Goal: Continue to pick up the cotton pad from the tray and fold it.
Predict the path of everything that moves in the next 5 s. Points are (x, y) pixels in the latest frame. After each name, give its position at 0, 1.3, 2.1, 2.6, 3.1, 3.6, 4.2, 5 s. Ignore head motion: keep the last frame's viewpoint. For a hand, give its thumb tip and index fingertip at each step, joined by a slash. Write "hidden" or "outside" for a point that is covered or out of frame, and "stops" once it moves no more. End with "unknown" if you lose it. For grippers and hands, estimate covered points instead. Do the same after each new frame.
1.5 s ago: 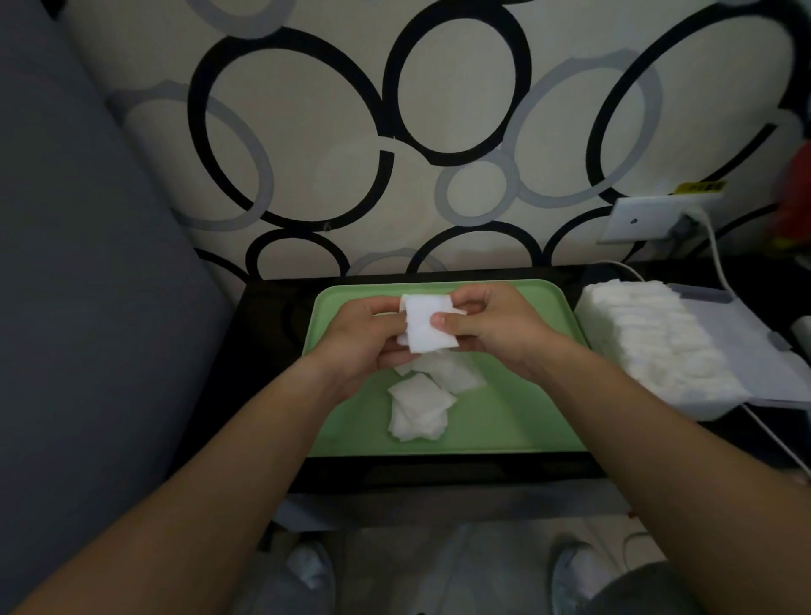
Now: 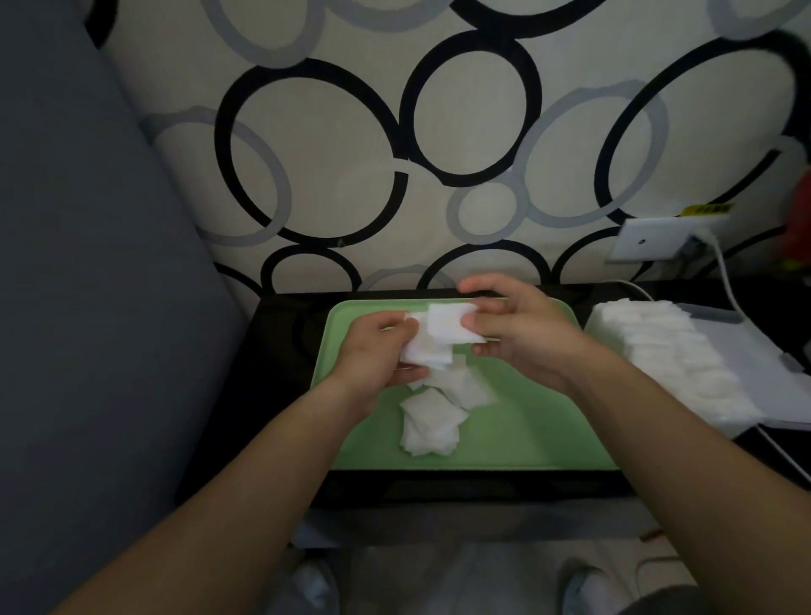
stack of white cotton pads: (431, 337) (440, 342) (385, 339) (386, 338) (408, 351) (419, 346) (365, 331) (372, 332)
white cotton pad: (433, 412) (433, 412) (428, 413) (430, 405) (437, 336) (435, 341) hidden hidden
white cotton pad: (437, 378) (437, 378) (437, 378) (437, 378) (437, 378) (437, 378) (395, 371) (423, 357)
left hand: (414, 318)/(423, 321) (425, 322)/(431, 321) (379, 323)/(374, 314) (380, 322)/(375, 314) (421, 330)/(418, 327) (425, 330)/(439, 330) (366, 320)/(367, 313) (372, 318)/(374, 313)
right hand: (461, 322)/(457, 294) (456, 338)/(453, 310) (420, 414)/(449, 392) (423, 410)/(429, 398) (436, 332)/(429, 323) (427, 338)/(439, 335) (418, 360)/(423, 336) (440, 356)/(448, 355)

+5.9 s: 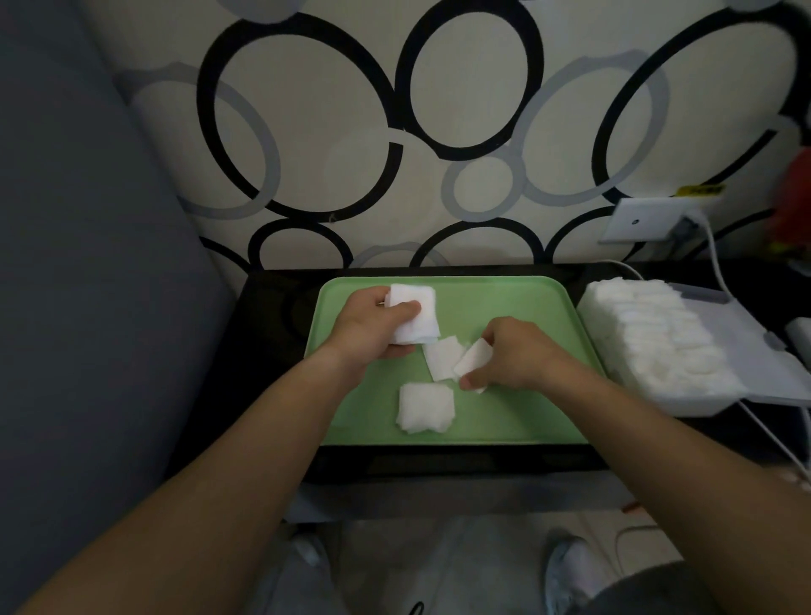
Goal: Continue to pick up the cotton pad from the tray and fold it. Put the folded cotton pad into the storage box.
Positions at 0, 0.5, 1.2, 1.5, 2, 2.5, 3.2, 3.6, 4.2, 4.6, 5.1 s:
stack of white cotton pads: (414, 313) (415, 313) (425, 326) (427, 340) (453, 329) (476, 334) (530, 337) (554, 302) (550, 303) (549, 303) (576, 347)
white cotton pad: (474, 359) (476, 361) (490, 350) (502, 352) (535, 313) (554, 320) hidden hidden hidden hidden hidden
white cotton pad: (480, 383) (482, 385) (479, 368) (470, 354) (477, 316) (489, 326) hidden hidden hidden hidden hidden
left hand: (415, 303)/(414, 299) (415, 301)/(416, 297) (427, 319)/(427, 314) (432, 331)/(430, 330) (465, 316)/(464, 311) (483, 325)/(486, 316) (518, 319)/(532, 317) (533, 301)/(543, 292) (532, 296)/(542, 292) (529, 294)/(537, 288) (578, 327)/(582, 324)
right hand: (462, 385)/(483, 348) (464, 391)/(487, 347) (479, 371)/(485, 350) (490, 359)/(494, 337) (498, 332)/(492, 286) (499, 341)/(499, 308) (537, 338)/(541, 327) (576, 297)/(580, 295) (613, 276)/(612, 274) (596, 279)/(606, 279) (579, 330)/(584, 320)

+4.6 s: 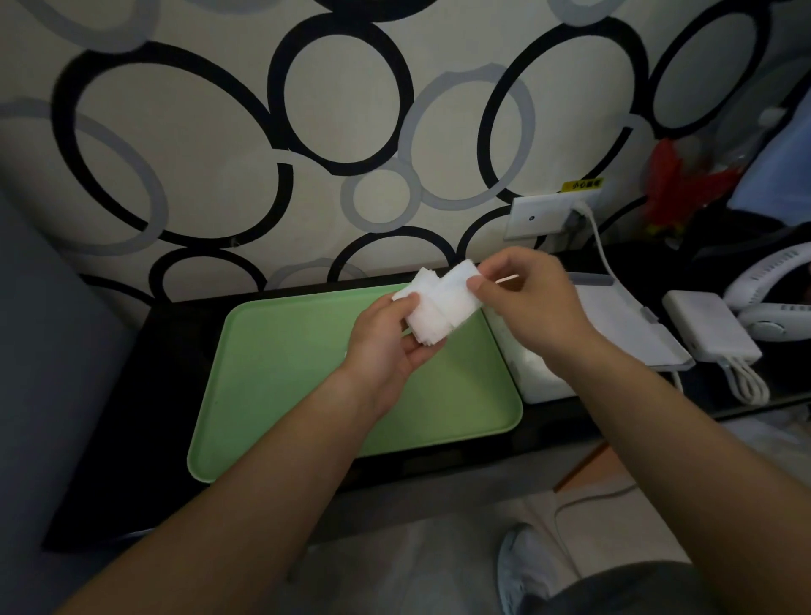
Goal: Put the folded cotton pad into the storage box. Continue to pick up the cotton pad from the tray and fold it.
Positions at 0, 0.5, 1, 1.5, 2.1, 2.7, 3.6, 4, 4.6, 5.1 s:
stack of white cotton pads: (433, 306) (461, 345) (517, 337) (613, 286) (589, 302) (562, 351) (549, 365) (549, 366) hidden hidden
left hand: (416, 299)/(425, 292) (460, 326)/(466, 322) (516, 338)/(525, 313) (569, 374)/(523, 289) (550, 384)/(551, 280) (544, 356)/(548, 281) (545, 360)/(546, 282) (543, 360)/(545, 283) (537, 366)/(545, 283) (483, 327)/(475, 280)
right hand: (470, 279)/(476, 278) (460, 329)/(464, 319) (511, 323)/(502, 293) (615, 281)/(608, 267) (596, 301)/(589, 284) (567, 355)/(561, 336) (547, 375)/(541, 351) (550, 378)/(548, 365) (565, 366)/(534, 379) (535, 327)/(520, 340)

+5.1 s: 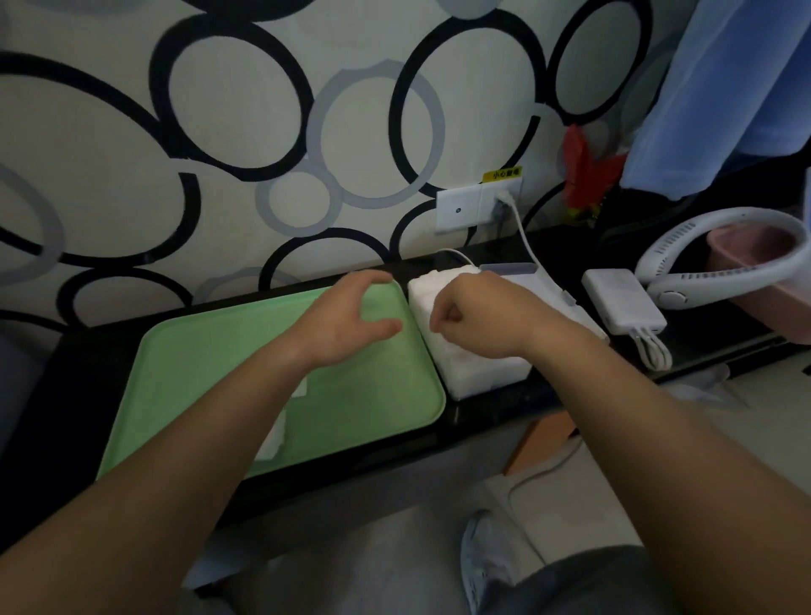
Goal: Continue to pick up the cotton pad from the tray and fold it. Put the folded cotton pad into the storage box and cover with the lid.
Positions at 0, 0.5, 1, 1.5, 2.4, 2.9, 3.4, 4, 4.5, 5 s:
white cotton pad: (299, 387) (299, 387) (273, 384) (284, 360) (243, 326) hidden hidden hidden hidden hidden
small stack of white cotton pads: (271, 439) (271, 439) (243, 445) (240, 434) (244, 332) (271, 315) (457, 269) (554, 282) (548, 288) (518, 329)
left hand: (399, 323)/(390, 277) (255, 401)/(252, 390) (264, 450)/(263, 407) (265, 435)/(264, 414) (241, 328)/(266, 309) (273, 314)/(289, 293) (403, 305)/(397, 299) (524, 356)/(504, 260) (516, 365)/(504, 281) (498, 338)/(505, 277)
right hand: (444, 319)/(434, 333) (303, 370)/(299, 360) (285, 388)/(284, 365) (297, 356)/(298, 358) (260, 320)/(265, 315) (281, 306)/(299, 295) (457, 270)/(451, 258) (548, 275)/(546, 269) (543, 286)/(538, 280) (514, 338)/(506, 325)

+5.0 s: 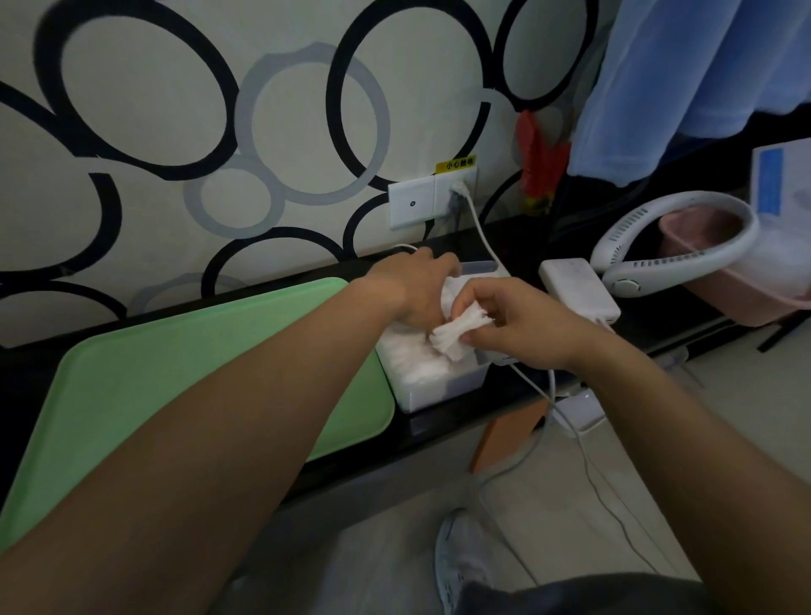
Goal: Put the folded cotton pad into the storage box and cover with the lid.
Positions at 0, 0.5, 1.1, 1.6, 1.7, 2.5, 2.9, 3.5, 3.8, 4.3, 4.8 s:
clear plastic storage box with hinged lid: (428, 353) (428, 353) (428, 353) (430, 344) (431, 343) (277, 342) (196, 388) (177, 401) (185, 402) (178, 401) (185, 397)
left hand: (450, 338)/(457, 274) (441, 324)/(452, 271) (446, 333)/(451, 271) (412, 274)/(397, 261) (413, 276)/(398, 264) (208, 309)/(213, 319) (98, 384)/(109, 401) (169, 388)/(169, 334) (186, 393)/(181, 339) (159, 388)/(159, 336) (77, 349)/(85, 342)
right hand: (462, 339)/(452, 326) (458, 340)/(440, 336) (463, 356)/(438, 362) (488, 345)/(511, 372) (485, 343)/(506, 366) (358, 303)/(369, 323) (263, 332)/(254, 310) (201, 382)/(207, 324) (196, 385)/(204, 328) (155, 395)/(170, 336) (261, 315)/(256, 305)

